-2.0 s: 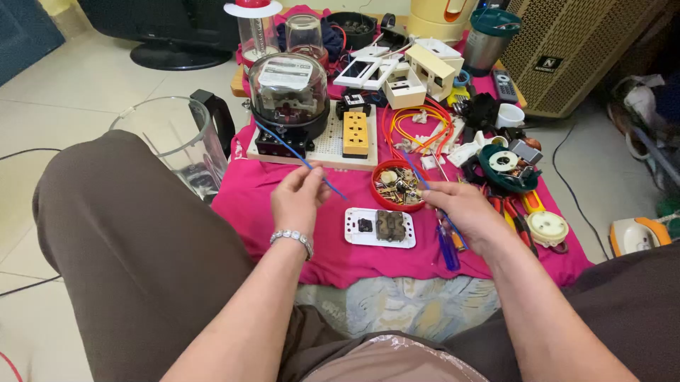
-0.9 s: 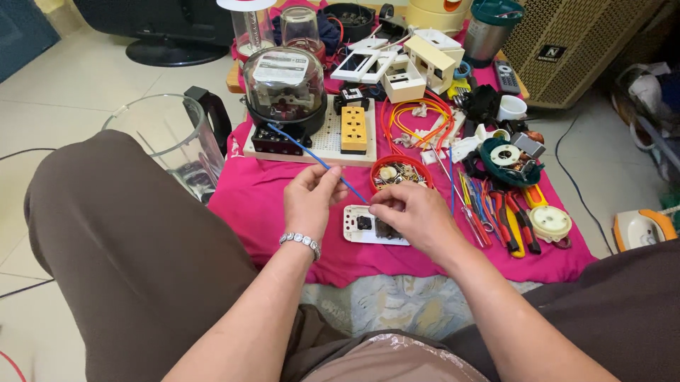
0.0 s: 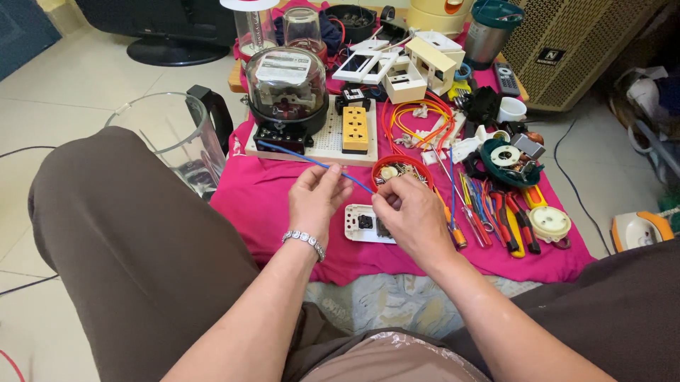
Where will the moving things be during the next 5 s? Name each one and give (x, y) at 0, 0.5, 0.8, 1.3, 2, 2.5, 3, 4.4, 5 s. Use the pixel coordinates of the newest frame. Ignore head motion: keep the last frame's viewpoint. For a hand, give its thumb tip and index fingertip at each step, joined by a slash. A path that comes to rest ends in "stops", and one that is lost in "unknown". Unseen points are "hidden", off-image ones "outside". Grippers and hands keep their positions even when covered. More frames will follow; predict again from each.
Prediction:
blue wire piece: (317, 163) (320, 153) (352, 156) (361, 161) (369, 163) (380, 173) (370, 165) (374, 173) (370, 177)
left hand: (337, 167)/(336, 169) (347, 173)/(343, 165) (365, 188)/(366, 175) (368, 192)/(371, 181) (370, 195)/(373, 185) (375, 202)/(377, 190) (367, 203)/(369, 194) (367, 216)/(367, 211) (365, 219)/(365, 217)
right hand: (374, 198)/(380, 201) (376, 218)/(376, 209) (390, 212)/(386, 204) stops

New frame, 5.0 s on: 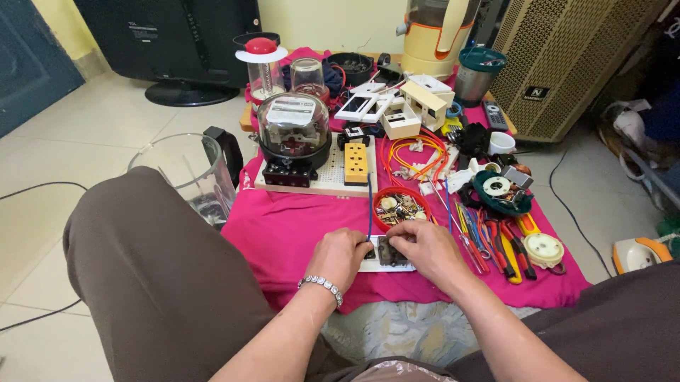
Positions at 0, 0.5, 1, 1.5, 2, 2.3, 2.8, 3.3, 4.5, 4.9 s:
blue wire piece: (371, 207) (355, 200) (354, 198) (347, 200) (357, 188) (364, 168) (372, 158) (362, 165) (336, 155) (326, 151)
white socket plate: (382, 255) (383, 251) (383, 249) (384, 246) (386, 238) (392, 230) (393, 225) (390, 229) (366, 209) (362, 207)
orange screwdriver: hidden hidden hidden (439, 223) hidden hidden hidden hidden (443, 225) (393, 215)
left hand: (367, 246)/(367, 245) (366, 244)/(363, 239) (366, 244)/(363, 241) (366, 242)/(364, 238) (368, 235)/(364, 225) (370, 221)/(369, 218) (358, 213)/(357, 208) (371, 221)/(377, 217) (345, 206)/(348, 201) (341, 207)/(344, 202)
right hand: (393, 241)/(388, 235) (408, 237)/(412, 235) (407, 244)/(412, 244) (407, 233)/(407, 234) (409, 221)/(407, 224) (415, 212)/(411, 216) (416, 208)/(414, 213) (409, 209)/(407, 215) (446, 237)/(450, 234) (395, 222)/(386, 206)

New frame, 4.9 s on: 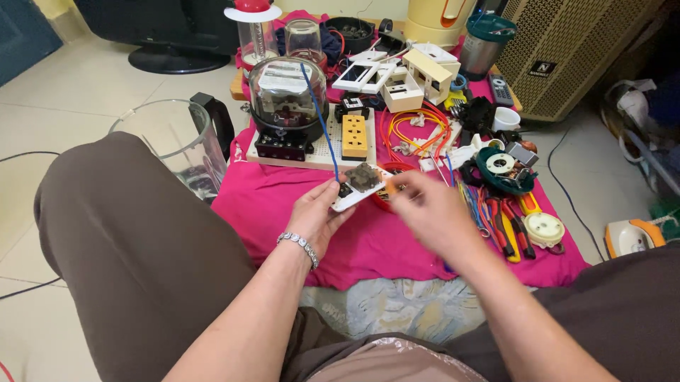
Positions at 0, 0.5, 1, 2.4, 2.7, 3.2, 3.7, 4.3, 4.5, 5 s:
blue wire piece: (323, 123) (320, 127) (325, 127) (340, 129) (349, 134) (349, 132) (351, 134) (353, 137) (354, 137) (359, 140)
orange screwdriver: (394, 192) (366, 216) (366, 216) (373, 224) (369, 218) (373, 213) (390, 229) stops
left hand: (338, 183)/(342, 178) (336, 182)/(338, 177) (339, 184)/(342, 179) (342, 186)/(345, 179) (345, 187)/(348, 180) (350, 193)/(353, 176) (352, 198)/(354, 179) (356, 200)/(355, 179) stops
right hand: (395, 199)/(387, 183) (365, 226)/(357, 204) (367, 222)/(360, 205) (370, 217)/(362, 209) (368, 218)/(364, 212) (372, 215)/(366, 204) (379, 209)/(371, 204) (371, 215)/(368, 212) (373, 209)/(366, 212) (369, 207)/(363, 214)

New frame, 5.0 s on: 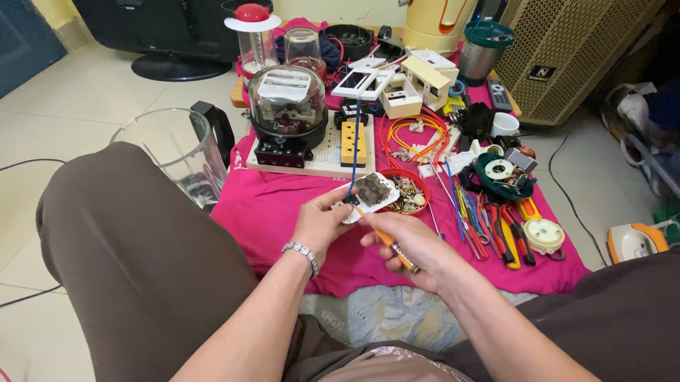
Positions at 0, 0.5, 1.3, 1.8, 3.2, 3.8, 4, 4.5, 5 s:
blue wire piece: (357, 146) (357, 147) (357, 144) (360, 144) (370, 149) (350, 136) (361, 144) (375, 144) (370, 157)
white socket plate: (368, 196) (368, 196) (367, 194) (365, 195) (364, 198) (366, 200) (363, 209) (370, 218) (376, 225)
orange screwdriver: (387, 241) (388, 241) (387, 239) (377, 223) (388, 242) (373, 220) (378, 205) (383, 185) (381, 188)
left hand: (354, 209)/(356, 188) (355, 208)/(355, 188) (353, 206)/(353, 186) (354, 207)/(353, 186) (355, 208)/(352, 188) (357, 209)/(354, 192) (359, 213)/(356, 194) (366, 219)/(363, 202) (367, 225)/(365, 207)
right hand: (367, 214)/(361, 220) (370, 210)/(361, 222) (373, 219)/(361, 225) (372, 227)/(364, 212) (374, 220)/(368, 218) (372, 229)/(368, 211) (371, 218)/(370, 207) (363, 190)/(367, 187) (365, 200)/(367, 197)

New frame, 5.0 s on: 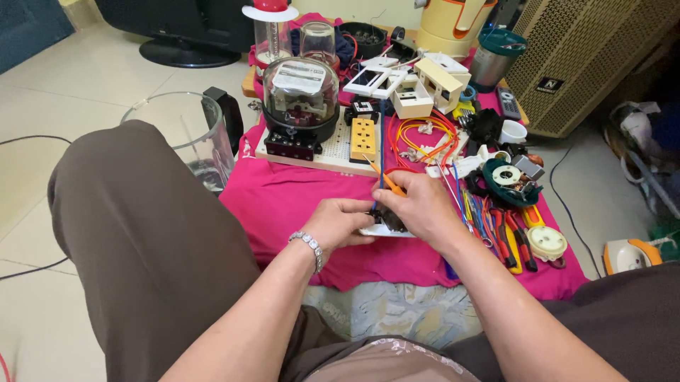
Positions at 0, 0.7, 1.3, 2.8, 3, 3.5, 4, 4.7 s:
blue wire piece: (382, 154) (388, 151) (393, 149) (357, 132) (359, 131) (363, 131) (360, 132) (359, 135)
white socket plate: (384, 223) (366, 227) (377, 215) (372, 197) stops
orange screwdriver: (393, 186) (374, 185) (395, 179) (385, 225) (387, 225) (389, 229) (386, 226) (382, 224)
left hand: (375, 222)/(373, 204) (374, 218)/(377, 204) (371, 215)/(369, 196) (359, 204)/(357, 187) stops
right hand: (376, 197)/(378, 194) (368, 202)/(368, 185) (376, 184)/(381, 183) (384, 237)/(379, 220) (385, 237)/(380, 219) (387, 239)/(383, 219) (384, 237)/(380, 221) (384, 232)/(379, 220)

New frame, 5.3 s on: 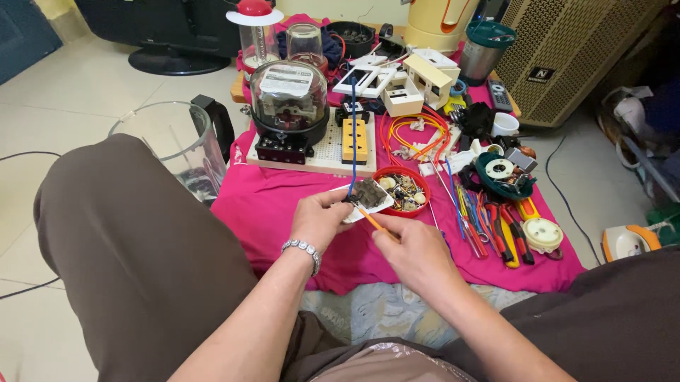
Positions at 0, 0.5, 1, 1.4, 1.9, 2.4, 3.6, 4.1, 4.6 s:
blue wire piece: (354, 138) (351, 131) (353, 138) (351, 138) (375, 143) (370, 145) (438, 153) (432, 162) (428, 166)
white socket plate: (364, 198) (362, 198) (363, 199) (361, 198) (368, 206) (364, 208) (367, 204) (343, 219) (350, 221)
orange screwdriver: (380, 228) (385, 229) (389, 228) (389, 228) (395, 185) (383, 182) (418, 177) (414, 184) (411, 186)
left hand: (354, 208)/(348, 191) (351, 208)/(346, 190) (351, 208)/(346, 191) (350, 207)/(345, 190) (361, 213)/(358, 194) (360, 214)/(358, 194) (354, 190)/(355, 192) (325, 201)/(331, 216) (340, 219)/(341, 222)
right hand: (378, 237)/(371, 219) (380, 238)/(370, 215) (385, 235)/(370, 214) (384, 236)/(371, 213) (374, 189)/(373, 177) (367, 187)/(369, 182) (396, 180)/(395, 176) (393, 191)/(393, 187) (390, 192)/(388, 187)

